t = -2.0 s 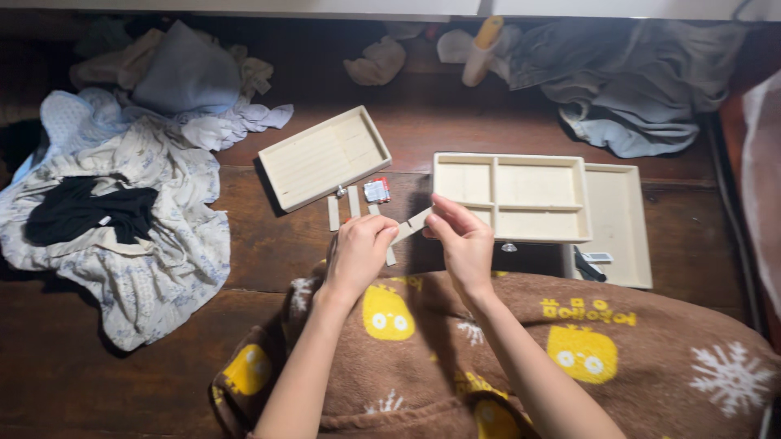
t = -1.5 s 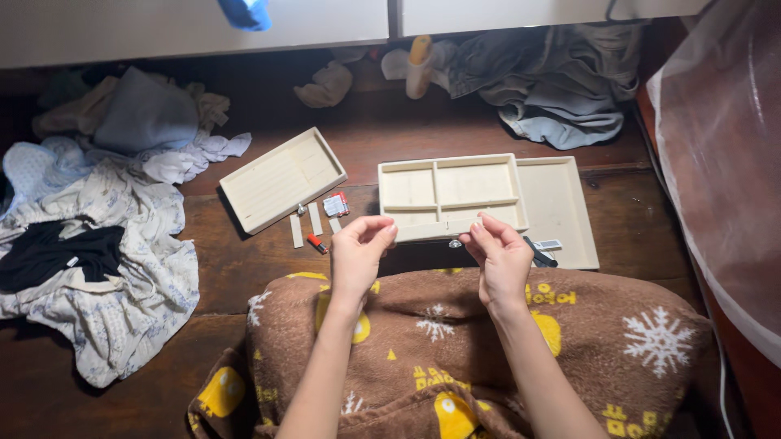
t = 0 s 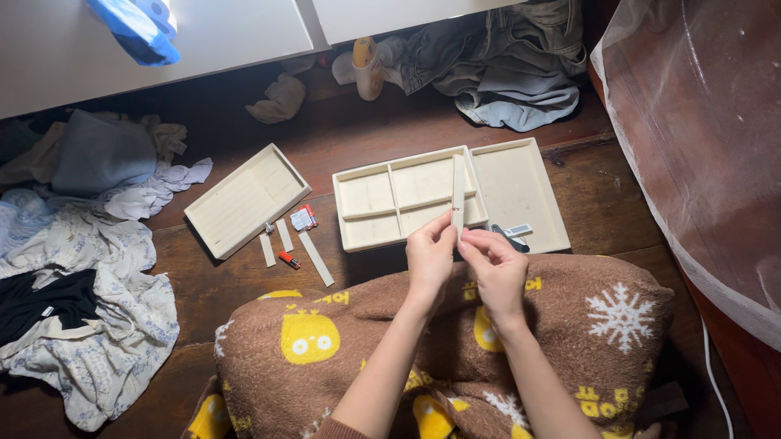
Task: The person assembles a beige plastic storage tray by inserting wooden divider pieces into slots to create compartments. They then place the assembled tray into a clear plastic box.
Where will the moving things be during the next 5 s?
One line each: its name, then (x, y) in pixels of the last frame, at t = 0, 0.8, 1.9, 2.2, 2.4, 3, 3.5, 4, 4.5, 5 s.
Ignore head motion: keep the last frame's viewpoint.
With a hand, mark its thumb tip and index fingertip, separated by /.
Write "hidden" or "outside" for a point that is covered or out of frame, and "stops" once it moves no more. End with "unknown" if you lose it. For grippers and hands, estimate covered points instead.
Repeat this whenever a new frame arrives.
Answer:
left hand: (454, 226)/(452, 208) (448, 224)/(452, 207) (441, 213)/(450, 183) (443, 212)/(448, 179) (441, 210)/(449, 175) (440, 202)/(448, 177) (444, 202)/(449, 181) (438, 199)/(450, 183) (431, 206)/(449, 181) (439, 200)/(448, 181)
right hand: (464, 244)/(463, 233) (460, 214)/(466, 205) (452, 218)/(455, 214) (452, 218)/(456, 215) (452, 218)/(455, 215) (452, 217)/(455, 215) (454, 218)/(459, 219) stops

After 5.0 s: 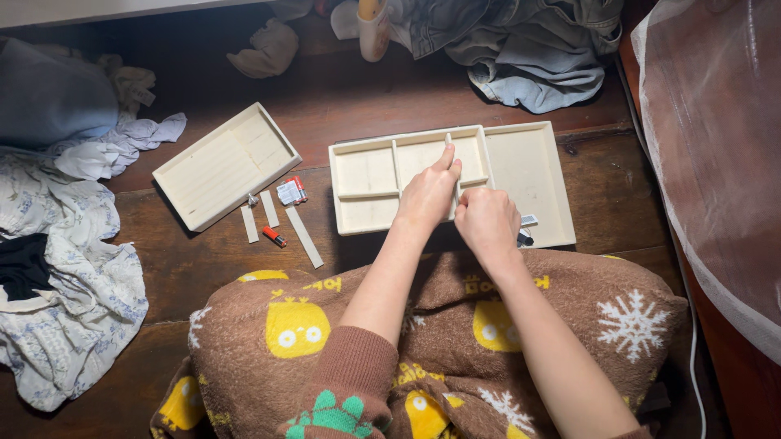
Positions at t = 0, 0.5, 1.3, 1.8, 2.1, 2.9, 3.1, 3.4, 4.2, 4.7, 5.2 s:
beige notched divider strip: (455, 177) (453, 176) (450, 173) (464, 173) (473, 179) (479, 199) (483, 198) (484, 194) (495, 189) (498, 201) hidden
beige compartment drawer tray: (411, 180) (411, 180) (409, 182) (414, 179) (418, 190) (424, 206) (428, 205) (427, 202) (442, 200) (445, 194) (451, 226)
left hand: (444, 181)/(456, 161) (433, 183)/(448, 159) (338, 220)/(330, 205) (329, 224)/(321, 201) (328, 247)/(311, 209) (342, 231)/(339, 222) (349, 230)/(342, 224) (347, 229)/(341, 214) (333, 235)/(331, 223) (319, 234)/(321, 213) (293, 233)/(334, 222)
right hand: (466, 205)/(463, 205) (464, 200)/(465, 193) (492, 203)/(495, 194) (507, 212)/(510, 198) (527, 219)/(529, 204) (506, 217)/(511, 188) (511, 210)/(510, 197) (514, 209)/(521, 186) (554, 203)/(555, 186) (558, 212)/(548, 199) (590, 213)/(565, 210)

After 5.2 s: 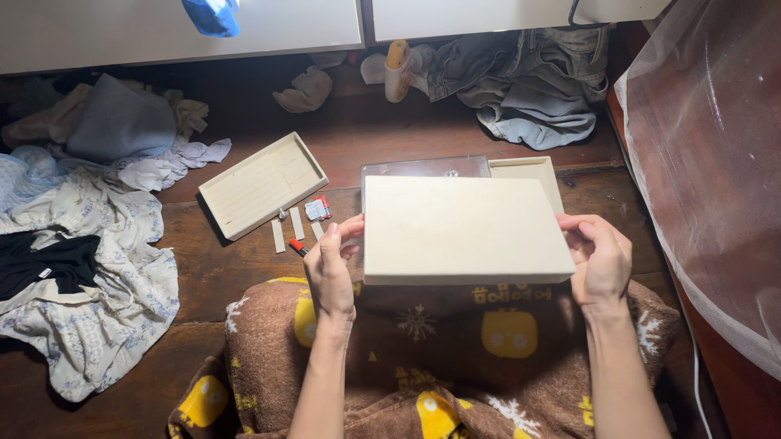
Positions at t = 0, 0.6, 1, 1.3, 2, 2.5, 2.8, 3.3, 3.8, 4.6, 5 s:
beige notched divider strip: hidden hidden hidden hidden (501, 204) (500, 220) (499, 245) (487, 280) (477, 263) (473, 260) (472, 259)
beige compartment drawer tray: (465, 229) (459, 231) (456, 235) (472, 226) (469, 225) (464, 224) (459, 254) (450, 286) (443, 271) (440, 266) (439, 265)
left hand: (330, 228)/(363, 222) (352, 235)/(395, 224) (361, 238)/(394, 224) (339, 242)/(366, 228) (375, 262)/(372, 264) (369, 269)/(358, 241) (364, 283)/(360, 257) (370, 294)/(363, 279) (374, 272)/(365, 262) (374, 275)/(367, 255) (374, 276)/(363, 252)
right hand: (588, 225)/(566, 222) (548, 239)/(539, 232) (544, 247)/(536, 231) (566, 239)/(561, 219) (583, 226)/(565, 195) (570, 239)/(565, 222) (557, 257)/(555, 240) (524, 293)/(524, 282) (514, 273)/(514, 263) (509, 265)/(508, 257) (508, 264)/(507, 256)

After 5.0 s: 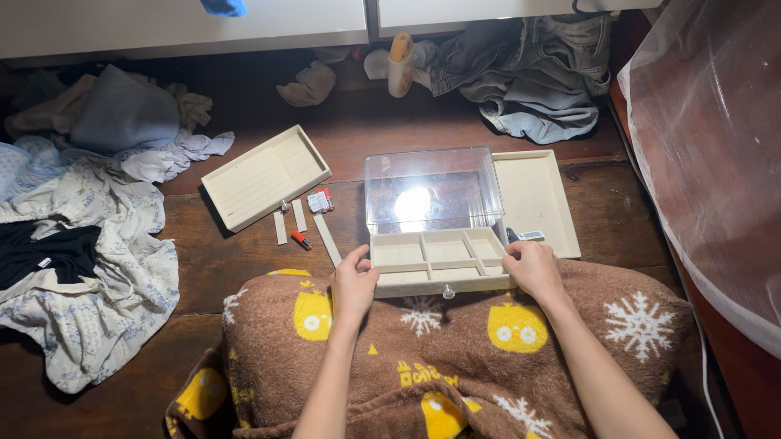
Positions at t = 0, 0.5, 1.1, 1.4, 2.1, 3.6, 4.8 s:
beige notched divider strip: (472, 252) (471, 252) (468, 249) (469, 250) (469, 248) (464, 235) (461, 213)
beige compartment drawer tray: (439, 259) (439, 258) (436, 255) (437, 256) (437, 253) (434, 240) (432, 218)
left hand: (374, 269)/(363, 246) (375, 271)/(367, 249) (373, 268)/(365, 247) (381, 277)/(361, 253) (377, 282)/(380, 260) (376, 276)/(377, 269) (383, 265)/(385, 256)
right hand: (508, 258)/(507, 250) (504, 257)/(507, 250) (497, 256)/(500, 247) (497, 264)/(501, 247) (498, 268)/(499, 250) (501, 260)/(494, 263) (478, 262)/(474, 246)

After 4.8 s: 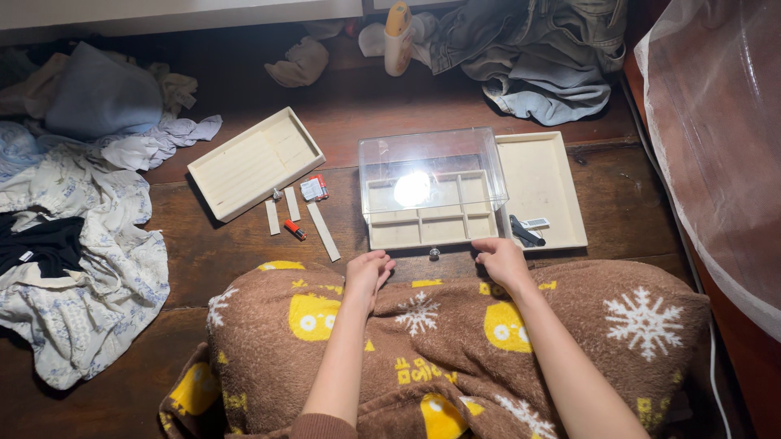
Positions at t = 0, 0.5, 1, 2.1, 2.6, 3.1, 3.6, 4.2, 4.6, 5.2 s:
beige notched divider strip: (463, 207) (462, 195) (461, 186) stops
beige compartment drawer tray: (432, 212) (431, 199) stops
left hand: (382, 260)/(384, 251) (390, 254)/(383, 239) (390, 248)/(382, 229) (391, 248)/(393, 251) (389, 249)/(394, 254) (346, 246)/(347, 241) (299, 229)/(331, 231) (224, 215)/(229, 210) (204, 230)/(207, 226) (202, 219)/(202, 219)
right hand: (480, 257)/(476, 240) (475, 257)/(473, 228) (472, 255)/(471, 220) (461, 258)/(463, 259) (451, 260)/(452, 259) (359, 252)/(358, 251) (340, 237)/(338, 241) (295, 199)/(292, 198) (296, 178)/(294, 174) (311, 158)/(316, 151)

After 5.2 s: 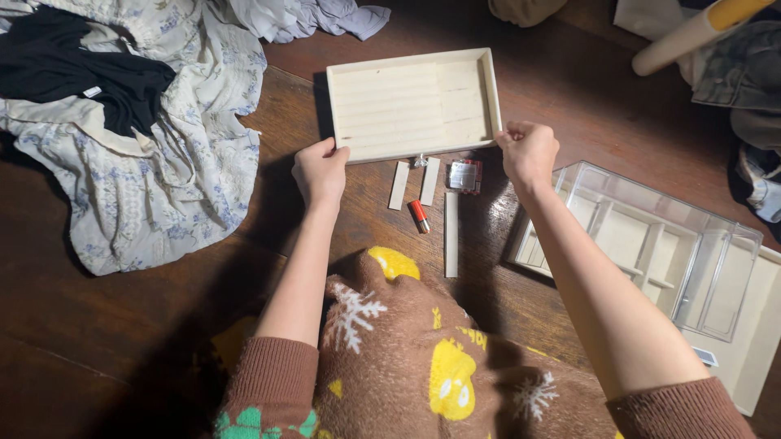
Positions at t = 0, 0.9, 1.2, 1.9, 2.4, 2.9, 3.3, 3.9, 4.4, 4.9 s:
beige drawer tray with ring rolls: (415, 106) (454, 130) (573, 186) (687, 273) (705, 274) (735, 279) (710, 278) (708, 283) (708, 314) (680, 337)
left hand: (344, 150)/(341, 148) (355, 191)/(346, 177) (485, 237)/(475, 215) (630, 303)/(622, 274) (618, 306)/(605, 277) (617, 315)/(605, 285) (662, 319)/(651, 279) (618, 313)/(616, 293) (613, 310)/(634, 291) (622, 313)/(639, 291)
right hand: (501, 134)/(509, 127) (576, 193)/(575, 176) (707, 279)/(699, 263) outside outside outside outside outside outside outside

